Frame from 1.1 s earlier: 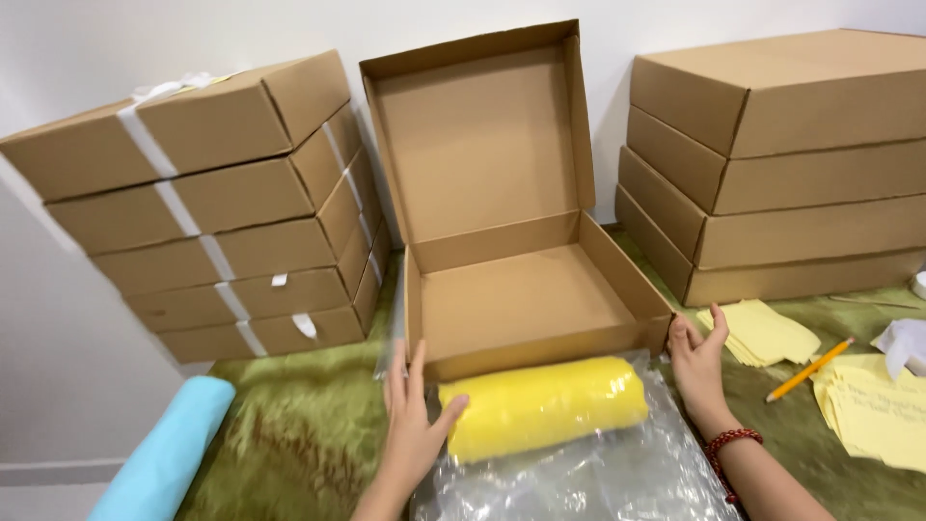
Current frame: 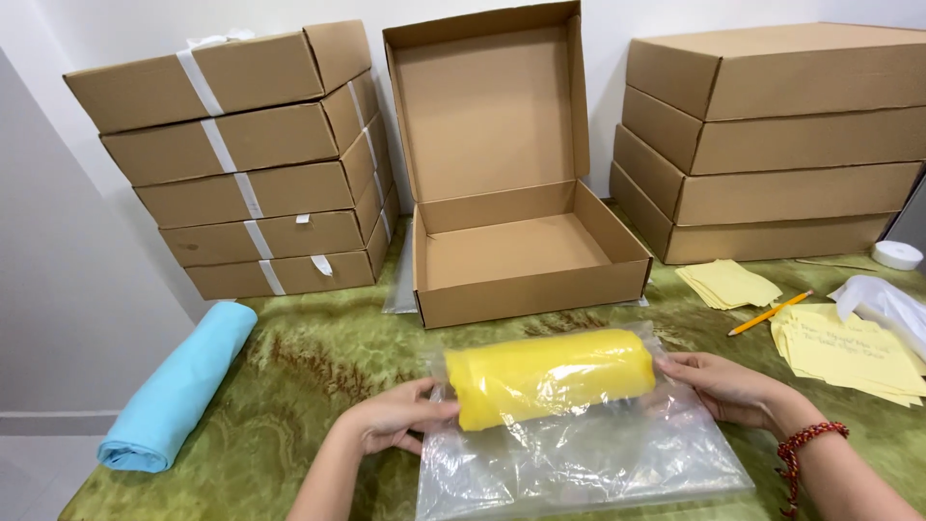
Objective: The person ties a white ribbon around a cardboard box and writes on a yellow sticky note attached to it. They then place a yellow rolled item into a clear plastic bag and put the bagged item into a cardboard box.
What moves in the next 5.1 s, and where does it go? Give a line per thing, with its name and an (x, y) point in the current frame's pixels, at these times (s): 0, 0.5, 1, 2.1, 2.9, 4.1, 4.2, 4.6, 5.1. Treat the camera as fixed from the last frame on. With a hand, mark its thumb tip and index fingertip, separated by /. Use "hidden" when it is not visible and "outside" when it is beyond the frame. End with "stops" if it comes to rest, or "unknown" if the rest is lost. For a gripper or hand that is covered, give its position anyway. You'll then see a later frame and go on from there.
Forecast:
yellow roll in clear plastic bag: (561, 408) (549, 359) (537, 221) (511, 246) (511, 256) (511, 256) (511, 256) (511, 256) hidden
brown cardboard box with hinged lid: (509, 224) (509, 224) (509, 224) (509, 224) (510, 208) (514, 199) (517, 197) (522, 223) (527, 263)
left hand: (459, 414)/(442, 379) (475, 340)/(460, 327) (459, 202)/(436, 213) (465, 250)/(444, 222) (434, 263)/(418, 254) (408, 238)/(413, 243) (401, 232)/(406, 237) (353, 189)/(379, 188) (422, 294)/(403, 283)
right hand: (654, 366)/(634, 376) (641, 323)/(618, 325) (617, 176)/(599, 186) (579, 225)/(580, 196) (592, 231)/(602, 217) (597, 133)/(599, 126) (611, 128)/(612, 125) (658, 172)/(682, 153) (667, 317)/(640, 278)

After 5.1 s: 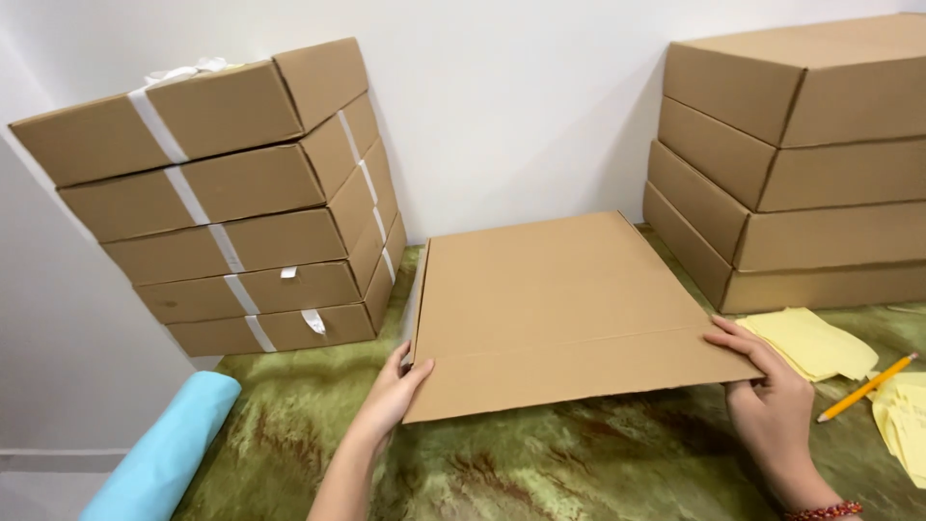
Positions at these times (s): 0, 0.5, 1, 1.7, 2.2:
brown cardboard box with hinged lid: (557, 318) (560, 322) (572, 280) (573, 220) (570, 228)
left hand: (430, 359)/(409, 339) (414, 370)/(412, 352) (354, 340)/(368, 322) (364, 231)/(332, 194) (352, 212)/(359, 194)
right hand: (746, 396)/(706, 344) (706, 400)/(723, 326) (736, 326)/(749, 265) (793, 207)/(812, 151) (778, 141)/(760, 141)

